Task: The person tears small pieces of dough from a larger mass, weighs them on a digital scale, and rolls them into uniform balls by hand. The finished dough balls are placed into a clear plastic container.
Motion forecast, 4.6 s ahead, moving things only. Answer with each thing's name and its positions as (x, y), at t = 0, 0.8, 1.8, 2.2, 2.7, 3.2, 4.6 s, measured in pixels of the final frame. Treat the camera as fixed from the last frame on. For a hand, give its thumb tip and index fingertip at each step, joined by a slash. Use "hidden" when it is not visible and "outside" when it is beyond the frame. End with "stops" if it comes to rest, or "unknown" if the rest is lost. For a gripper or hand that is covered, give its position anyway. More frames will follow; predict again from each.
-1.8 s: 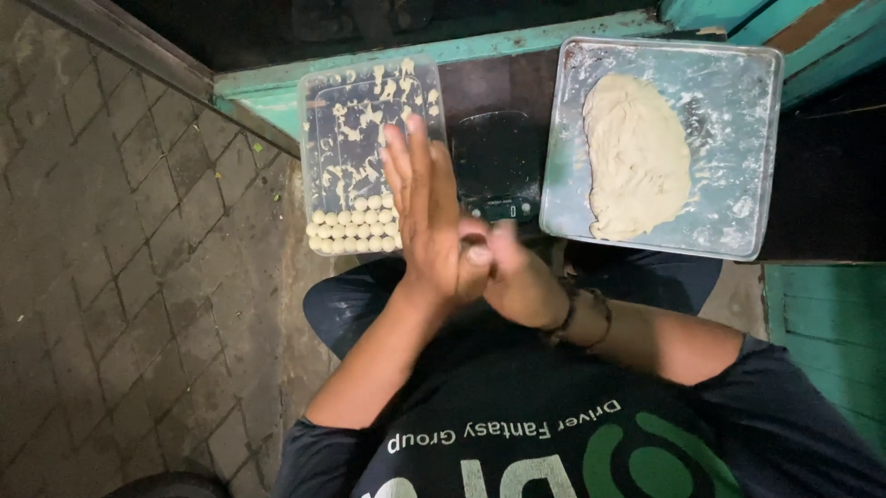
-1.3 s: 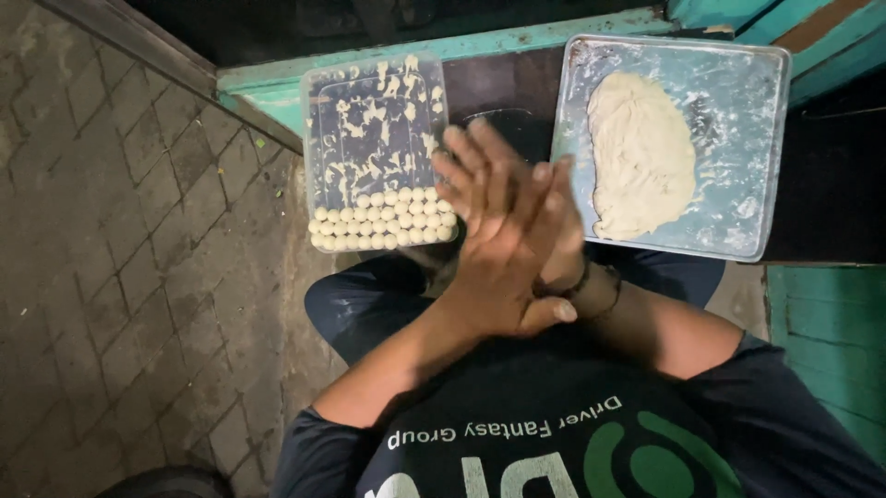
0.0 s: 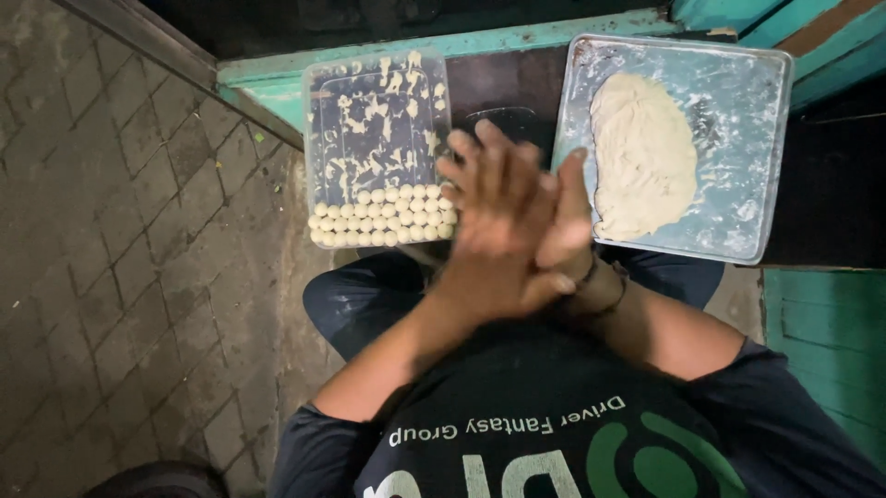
left hand: (570, 281)/(556, 172) (541, 254)/(510, 153) (537, 245)/(501, 144) (511, 234)/(468, 139) (555, 270)/(539, 167) (496, 228)/(459, 137) (533, 215)/(494, 144)
right hand: (581, 151)/(481, 124) (535, 181)/(465, 171) (560, 165)/(477, 129) (523, 182)/(450, 172) (535, 173)/(452, 175) (520, 183)/(449, 182) (556, 151)/(459, 151)

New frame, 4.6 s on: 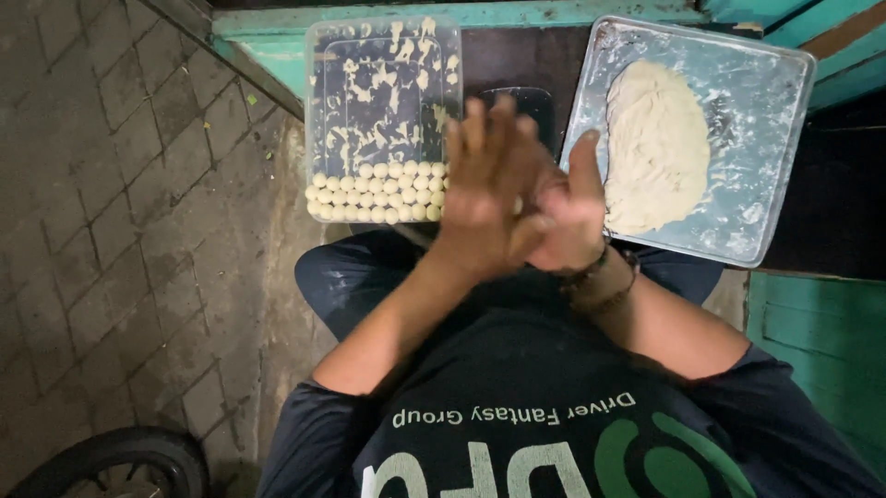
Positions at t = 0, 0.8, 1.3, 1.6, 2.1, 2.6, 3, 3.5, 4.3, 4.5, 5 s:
small dough ball: hidden (467, 206) (499, 188) (501, 191) (497, 191) (494, 199) (491, 196) (485, 179) (496, 174) (486, 171) (498, 181)
left hand: (556, 202)/(526, 122) (447, 173)/(414, 94) (501, 196)/(494, 176) (493, 193)/(493, 181) (478, 174)/(493, 177) (501, 218)/(501, 187) (492, 215)/(490, 188) (481, 186)/(470, 168) (481, 187)/(486, 167) (473, 179)/(481, 163) (473, 187)/(475, 163)
right hand: (595, 135)/(494, 126) (467, 216)/(442, 197) (492, 202)/(505, 175) (500, 205)/(507, 182) (508, 205)/(512, 183) (502, 208)/(506, 173) (508, 206)/(506, 176) (495, 199)/(502, 186) (507, 200)/(495, 194) (537, 191)/(523, 184) (508, 196)/(514, 178)

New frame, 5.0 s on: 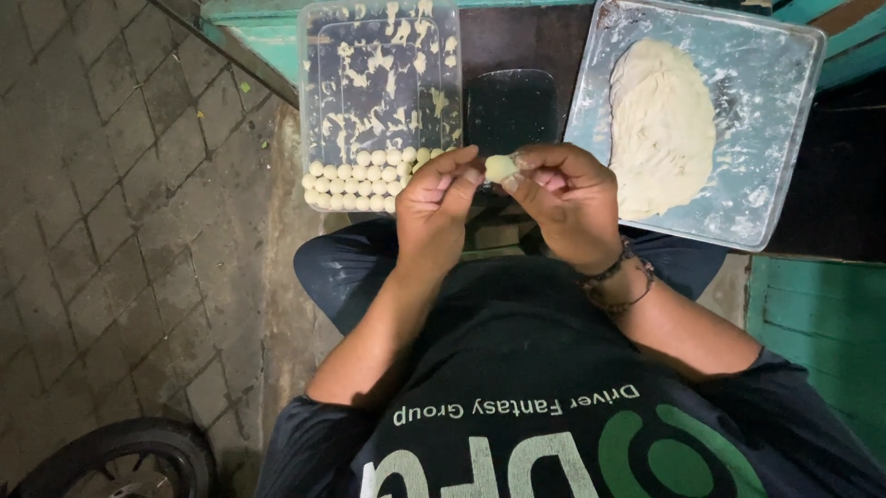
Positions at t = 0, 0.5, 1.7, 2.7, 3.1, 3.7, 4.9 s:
small dough ball: (500, 167) (504, 186) (492, 201) (490, 174) (490, 177) (496, 164) (509, 156)
left hand: (474, 174)/(476, 150) (491, 189)/(492, 177) (488, 183)/(479, 153) (488, 191)/(480, 162) (486, 189)/(474, 169) (491, 180)/(487, 170) (492, 182)/(507, 180)
right hand: (510, 183)/(516, 164) (511, 197)/(517, 175) (503, 209)/(501, 183) (501, 189)/(512, 175) (492, 201)/(501, 166) (504, 166)/(511, 160) (516, 169)/(524, 157)

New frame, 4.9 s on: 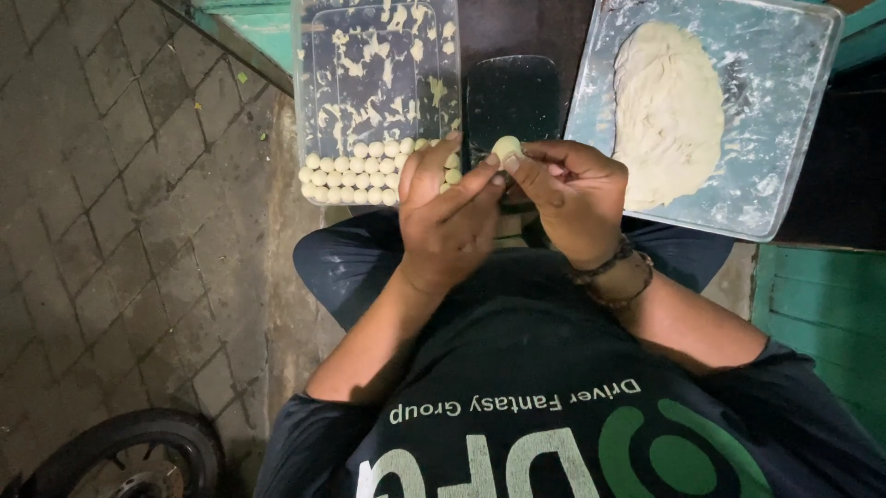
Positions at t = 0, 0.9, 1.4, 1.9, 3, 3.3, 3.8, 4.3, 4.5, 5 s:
left hand: (489, 176)/(504, 174) (457, 152)/(475, 124) (580, 277)/(588, 165) (539, 234)/(510, 115) (573, 224)/(534, 114) (551, 233)/(516, 114) (601, 262)/(601, 148) (560, 222)/(523, 109) (576, 243)/(553, 120) (571, 221)/(529, 109)
right hand: (515, 161)/(523, 148) (529, 168)/(513, 132) (550, 173)/(480, 144) (553, 181)/(476, 178) (593, 160)/(500, 147) (578, 164)/(489, 155) (597, 153)/(510, 132) (584, 152)/(482, 126) (592, 248)/(579, 133) (596, 138)/(493, 120)

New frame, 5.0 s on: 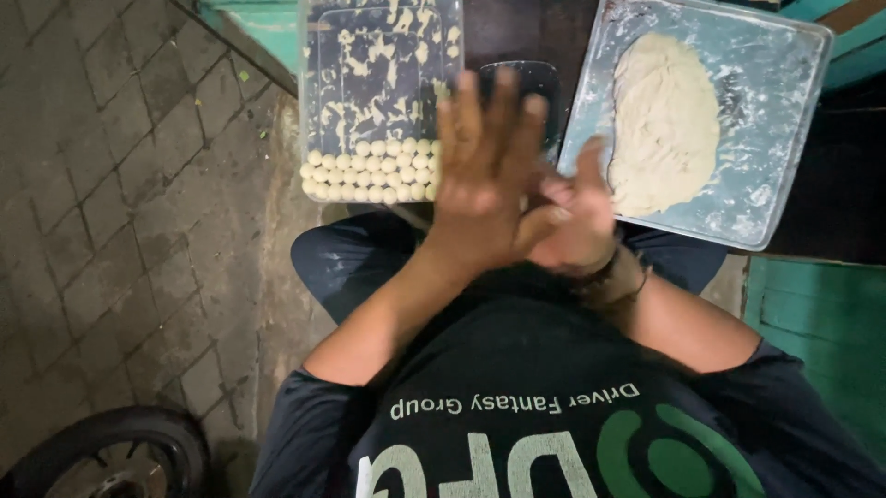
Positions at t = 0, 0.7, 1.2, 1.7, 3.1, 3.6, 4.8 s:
left hand: (571, 220)/(533, 108) (574, 232)/(556, 124) (559, 211)/(523, 102) (565, 211)/(526, 107) (574, 212)/(542, 116) (561, 213)/(523, 109) (502, 173)/(498, 147)
right hand: (596, 141)/(496, 119) (614, 131)/(515, 120) (572, 225)/(559, 121) (585, 139)/(494, 150) (605, 137)/(504, 96) (545, 155)/(468, 129) (508, 158)/(507, 148)

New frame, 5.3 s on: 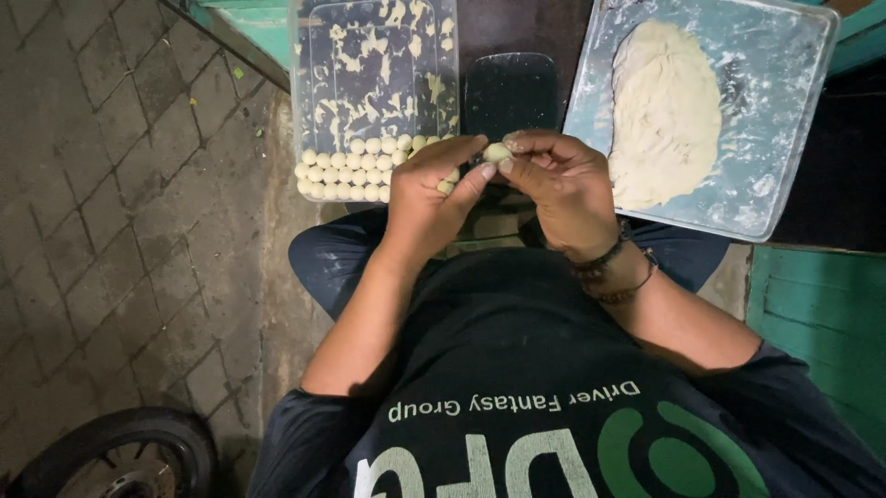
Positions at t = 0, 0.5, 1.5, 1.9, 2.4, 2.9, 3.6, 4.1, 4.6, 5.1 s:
small dough ball: (497, 154) (486, 160) (488, 150) (477, 148) (492, 153) (495, 159) (485, 164) (483, 175) (477, 187) (493, 161)
left hand: (492, 167)/(485, 142) (484, 166)/(481, 149) (477, 166)/(488, 156) (471, 160)/(470, 149) (489, 154)/(491, 136) (495, 165)/(488, 147) (476, 147)/(479, 146) (471, 155)/(479, 160) (465, 158)/(477, 184) (493, 180)/(491, 149)
right hand: (501, 160)/(511, 145) (489, 175)/(501, 158) (504, 159)/(497, 143) (501, 183)/(475, 179) (505, 165)/(505, 142) (498, 170)/(504, 144) (504, 173)/(505, 150) (502, 186)/(505, 163) (481, 200)/(482, 167) (503, 168)/(510, 144)

